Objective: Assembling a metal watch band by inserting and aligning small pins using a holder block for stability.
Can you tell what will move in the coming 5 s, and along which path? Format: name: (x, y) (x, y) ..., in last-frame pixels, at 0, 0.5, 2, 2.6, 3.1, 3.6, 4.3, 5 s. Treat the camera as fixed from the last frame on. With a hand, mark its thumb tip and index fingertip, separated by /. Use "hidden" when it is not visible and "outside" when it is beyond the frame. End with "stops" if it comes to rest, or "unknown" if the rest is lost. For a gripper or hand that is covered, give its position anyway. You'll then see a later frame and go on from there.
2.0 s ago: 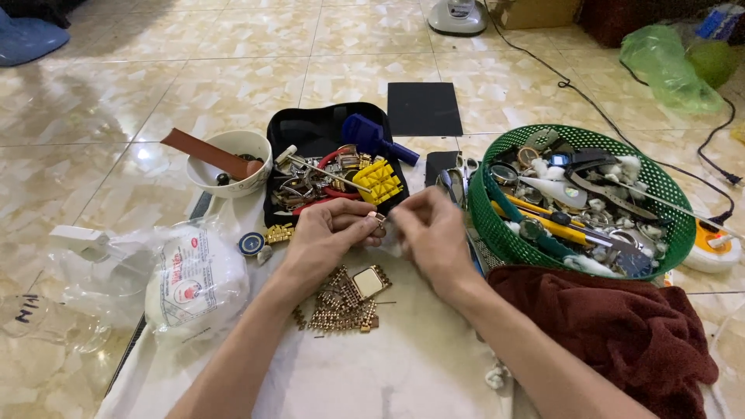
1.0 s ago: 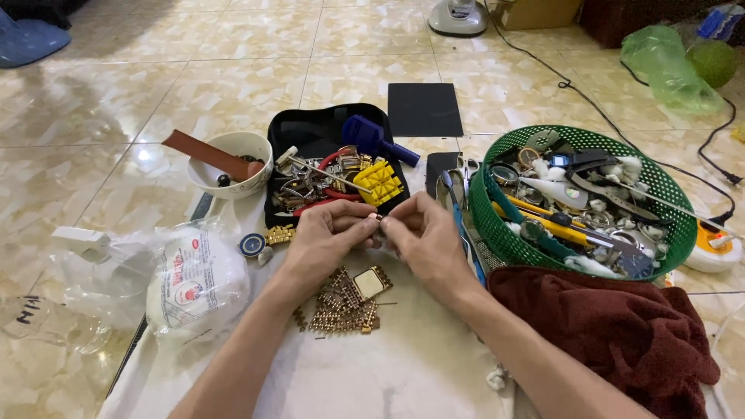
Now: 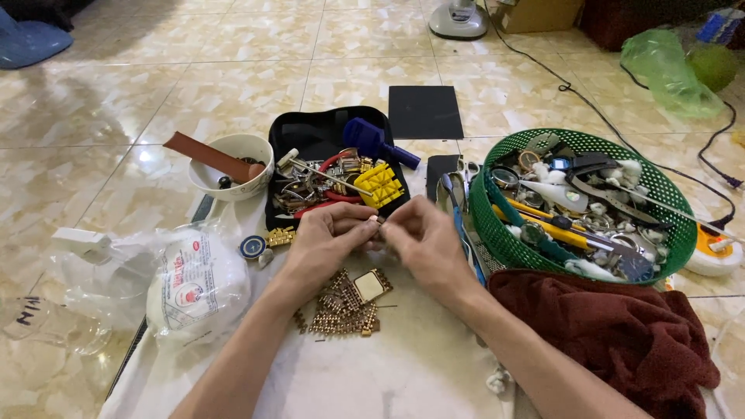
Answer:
right hand: (387, 227)/(388, 220) (394, 218)/(397, 214) (393, 216)/(396, 212) (395, 216)/(399, 213) (390, 219)/(394, 216) (391, 220)/(393, 216) (387, 221)/(386, 216) (403, 213)/(403, 209)

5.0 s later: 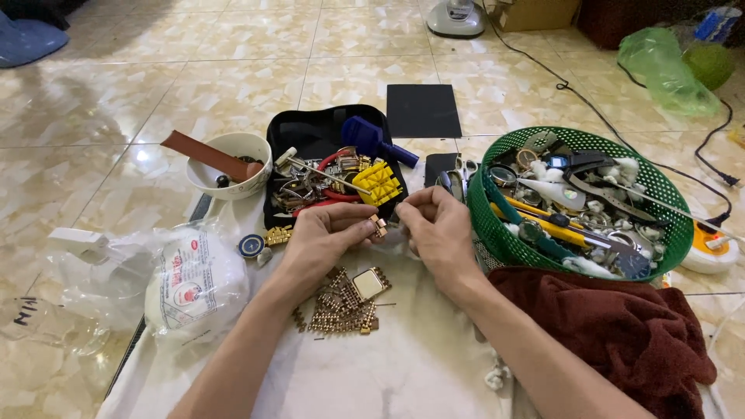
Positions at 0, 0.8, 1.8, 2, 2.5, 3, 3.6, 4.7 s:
right hand: (402, 210)/(402, 206) (387, 220)/(388, 216) (384, 223)/(389, 222) (383, 224)/(387, 219) (397, 209)/(403, 208) (382, 222)/(386, 218) (389, 218)/(394, 217) (386, 217)/(391, 216)

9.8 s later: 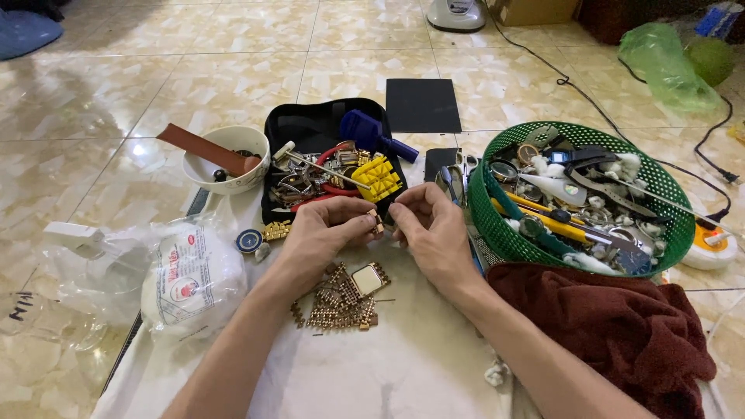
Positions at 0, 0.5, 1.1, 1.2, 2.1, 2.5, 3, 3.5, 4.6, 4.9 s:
right hand: (394, 208)/(396, 205) (386, 213)/(392, 206) stops

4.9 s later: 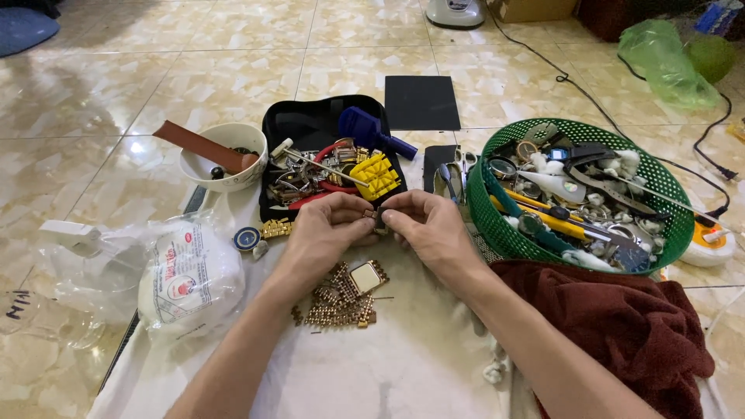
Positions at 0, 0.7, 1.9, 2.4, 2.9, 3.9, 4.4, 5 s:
right hand: (384, 218)/(383, 207) (389, 217)/(385, 207) (375, 222)/(380, 210) (371, 225)/(376, 216) (377, 221)/(378, 213) (380, 220)/(377, 213) (376, 225)/(374, 221) (380, 221)/(376, 222)

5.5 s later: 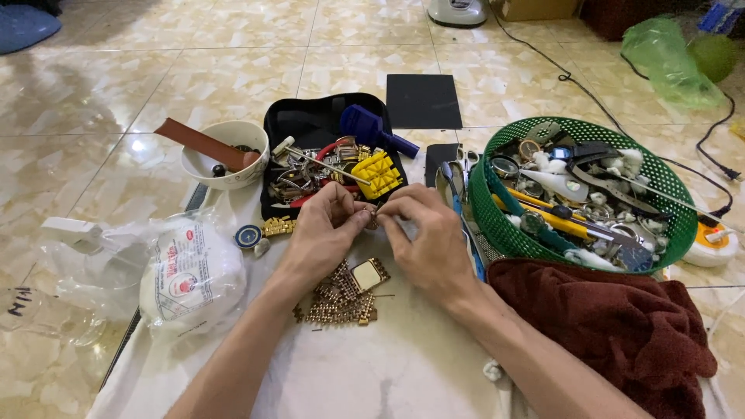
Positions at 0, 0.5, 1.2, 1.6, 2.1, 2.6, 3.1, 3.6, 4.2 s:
left hand: (365, 216)/(355, 214) (364, 217)/(359, 207) (371, 220)/(369, 196) (370, 219)/(372, 196) (371, 217)/(376, 196) (370, 216)/(374, 201) (373, 223)/(375, 205) stops
right hand: (381, 218)/(378, 217) (378, 215)/(376, 216) (385, 223)/(381, 211) (390, 216)/(386, 202) (386, 211)/(391, 193) stops

